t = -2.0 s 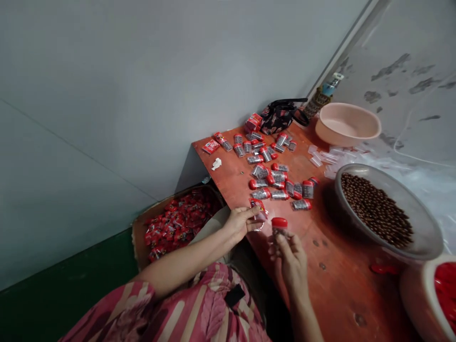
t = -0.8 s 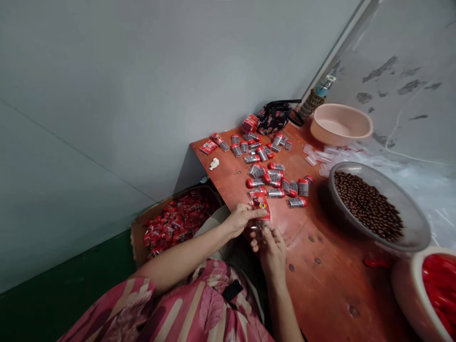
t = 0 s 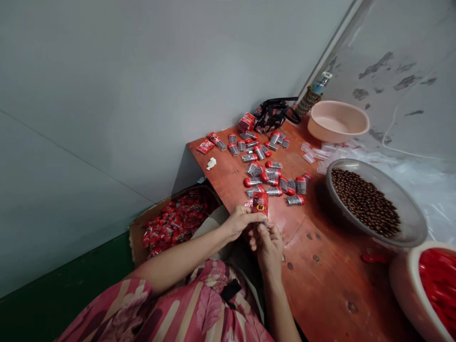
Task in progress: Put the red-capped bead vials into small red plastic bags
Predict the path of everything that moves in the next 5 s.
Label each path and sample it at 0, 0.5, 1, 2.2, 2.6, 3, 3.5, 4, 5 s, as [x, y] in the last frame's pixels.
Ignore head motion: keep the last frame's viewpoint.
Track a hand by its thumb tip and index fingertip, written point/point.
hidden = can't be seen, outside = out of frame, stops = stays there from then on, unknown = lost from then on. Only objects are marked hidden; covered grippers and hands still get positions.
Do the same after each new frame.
red-capped bead vial: [261, 218] [255, 217] [252, 214] hidden hidden hidden hidden hidden hidden
small red plastic bag: [260, 205] [253, 203] [250, 203] hidden hidden hidden hidden hidden hidden
red-capped bead vial: [295, 199] [295, 199] [295, 199] [295, 199] [295, 199] [295, 199] [296, 198] [260, 223] [259, 216]
small red plastic bag: hidden hidden hidden [249, 214] [255, 213] [255, 219] [248, 210] [248, 203] [258, 204]
left hand: [266, 215]/[262, 224] [257, 211]/[257, 217] [248, 206]/[253, 213] [239, 221]/[240, 209] [253, 217]/[256, 212] [258, 217]/[257, 220] [252, 207]/[251, 212] [248, 199]/[247, 201] [263, 211]/[259, 216]
right hand: [262, 225]/[260, 226] [258, 229]/[262, 223] [254, 229]/[258, 222] [265, 228]/[264, 229] [266, 226]/[265, 226] [264, 214]/[267, 206] [290, 197]/[297, 205] [258, 233]/[262, 230] [259, 227]/[260, 228]

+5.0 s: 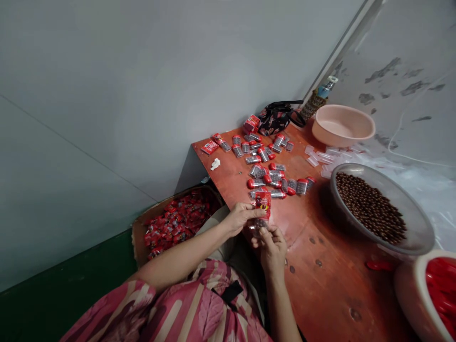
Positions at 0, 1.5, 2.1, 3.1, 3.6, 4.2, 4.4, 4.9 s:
red-capped bead vial: [301, 186] [301, 186] [301, 186] [300, 193] [259, 221] [261, 218] [261, 216] [263, 214]
small red plastic bag: hidden [252, 215] [259, 214] [248, 204] [255, 204] [258, 205] stops
left hand: [267, 212]/[262, 217] [225, 214]/[226, 211] [257, 218]/[262, 214] [248, 199]/[249, 202] [255, 200]/[254, 204] [265, 211]/[263, 210] [265, 212]/[264, 209] [267, 211]/[265, 214]
right hand: [262, 229]/[263, 230] [265, 224]/[265, 224] [268, 220]/[269, 216] [296, 199]/[298, 197] [258, 231]/[263, 226] [259, 228]/[264, 225] stops

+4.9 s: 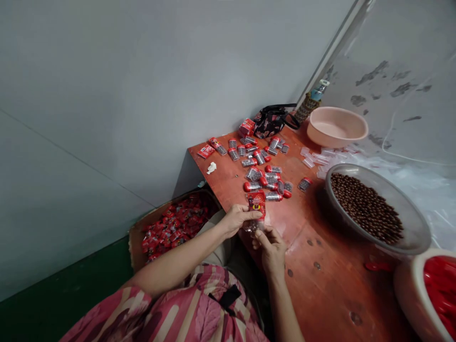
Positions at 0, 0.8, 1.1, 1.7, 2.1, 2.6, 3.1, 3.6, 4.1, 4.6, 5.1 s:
red-capped bead vial: [258, 218] [256, 218] [257, 219] [249, 222] hidden hidden hidden hidden hidden hidden hidden
small red plastic bag: [256, 206] [256, 207] [257, 209] [247, 213] hidden hidden hidden hidden hidden hidden hidden
red-capped bead vial: [304, 183] [304, 183] [304, 183] [304, 183] [304, 183] [304, 183] [304, 183] [304, 183] [305, 177] [304, 174] [261, 215]
small red plastic bag: hidden hidden hidden hidden [249, 216] [254, 216] [256, 217] [256, 216] [248, 216] [238, 202] [238, 199]
left hand: [262, 214]/[261, 217] [262, 216]/[259, 220] [261, 218]/[261, 224] [254, 223]/[253, 227] [222, 221]/[221, 215] [253, 219]/[258, 215] [253, 221]/[257, 216] [259, 215]/[260, 217] [253, 213]/[251, 220] [238, 200]/[239, 204] [238, 194]/[238, 197]
right hand: [258, 230]/[258, 229] [258, 230]/[259, 227] [259, 232]/[261, 230] [253, 228]/[255, 225] [262, 227]/[262, 225] [266, 225]/[266, 222] [267, 220]/[267, 217] [265, 211]/[264, 206] [302, 181]/[305, 185] [300, 172]/[306, 179] [264, 223]/[266, 224]

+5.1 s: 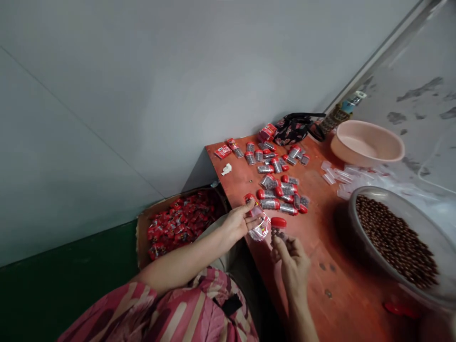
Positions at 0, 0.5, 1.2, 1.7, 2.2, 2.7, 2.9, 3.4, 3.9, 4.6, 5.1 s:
red-capped bead vial: [278, 229] [268, 234] [270, 230] [272, 228] [275, 228] [273, 230] [273, 230] [273, 231] [261, 234] hidden hidden
small red plastic bag: [252, 206] [261, 213] [267, 216] [271, 215] [275, 213] [271, 214] [270, 214] [271, 218] [257, 218] hidden hidden
left hand: [254, 201]/[253, 204] [262, 208]/[262, 213] [272, 218]/[272, 222] [277, 222]/[275, 224] [279, 223]/[274, 226] [276, 223]/[274, 227] [275, 222]/[272, 226] [275, 231]/[271, 236] [263, 233]/[263, 235] [258, 237]/[262, 222] [266, 231]/[274, 229]
right hand: [279, 238]/[280, 238] [267, 242]/[268, 242] [267, 239]/[269, 240] [268, 237]/[268, 239] [273, 235]/[272, 239] [271, 238]/[271, 239] [271, 238]/[269, 239] [271, 239]/[270, 241] [266, 243]/[268, 237] [284, 242]/[281, 246] [277, 234]/[279, 229]

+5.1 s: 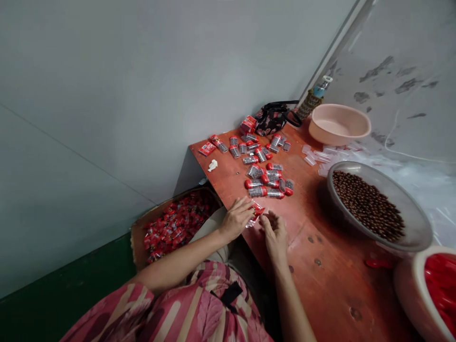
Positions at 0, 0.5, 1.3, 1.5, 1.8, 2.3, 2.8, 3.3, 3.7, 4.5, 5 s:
red-capped bead vial: [256, 192] [256, 192] [253, 218] [252, 219] [256, 220] [253, 219] [255, 215] [255, 214] [254, 214] [254, 216] [250, 217]
small red plastic bag: [255, 212] [246, 214] [236, 198] [243, 200] [243, 199] [251, 202] [255, 202] [255, 203] [254, 203] [254, 205] [249, 206]
red vial cap: hidden [263, 191] [254, 212] [253, 212] [256, 213] [253, 212] hidden hidden hidden hidden hidden
left hand: [254, 216]/[261, 213] [249, 212]/[245, 219] [236, 195]/[237, 198] [244, 198]/[243, 200] [246, 198]/[245, 200] [251, 202]/[252, 204] [256, 209]/[255, 215] [257, 208]/[256, 217] [258, 212]/[257, 217] [254, 211]/[256, 219] [252, 213]/[251, 220]
right hand: [264, 217]/[266, 213] [259, 195]/[259, 204] [253, 223]/[255, 219] [250, 225]/[252, 221] [254, 226]/[256, 223] [252, 224]/[252, 222] [256, 223]/[254, 221] [256, 222]/[255, 221] [255, 224]/[256, 221] [256, 227]/[259, 222] [252, 228]/[255, 224]

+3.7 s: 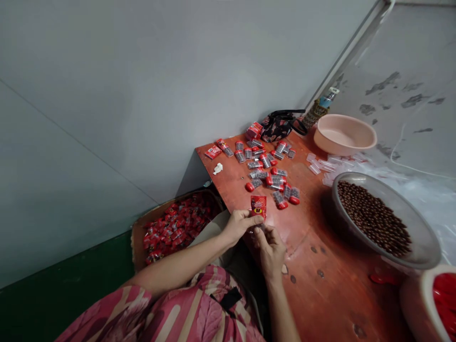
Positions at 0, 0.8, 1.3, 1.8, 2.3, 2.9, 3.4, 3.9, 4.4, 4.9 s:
red-capped bead vial: [259, 219] [258, 222] [254, 222] [254, 224] [257, 225] [267, 226] [282, 241] [289, 245] stops
small red plastic bag: [259, 208] [258, 210] [253, 211] [254, 213] [257, 214] [268, 205] [278, 210] [288, 233] [284, 231] [286, 229]
left hand: [263, 217]/[261, 222] [258, 216]/[260, 225] [257, 218]/[255, 226] [259, 223]/[255, 227] [257, 219]/[257, 225] [266, 207]/[268, 213] [276, 212]/[277, 219] unknown
right hand: [258, 229]/[259, 227] [259, 233]/[262, 228] [256, 234]/[258, 230] [255, 235]/[257, 231] [258, 233]/[260, 230] [272, 233]/[274, 228] [291, 236]/[286, 238] [299, 226]/[296, 218] [299, 226]/[296, 224] [307, 228]/[302, 226]

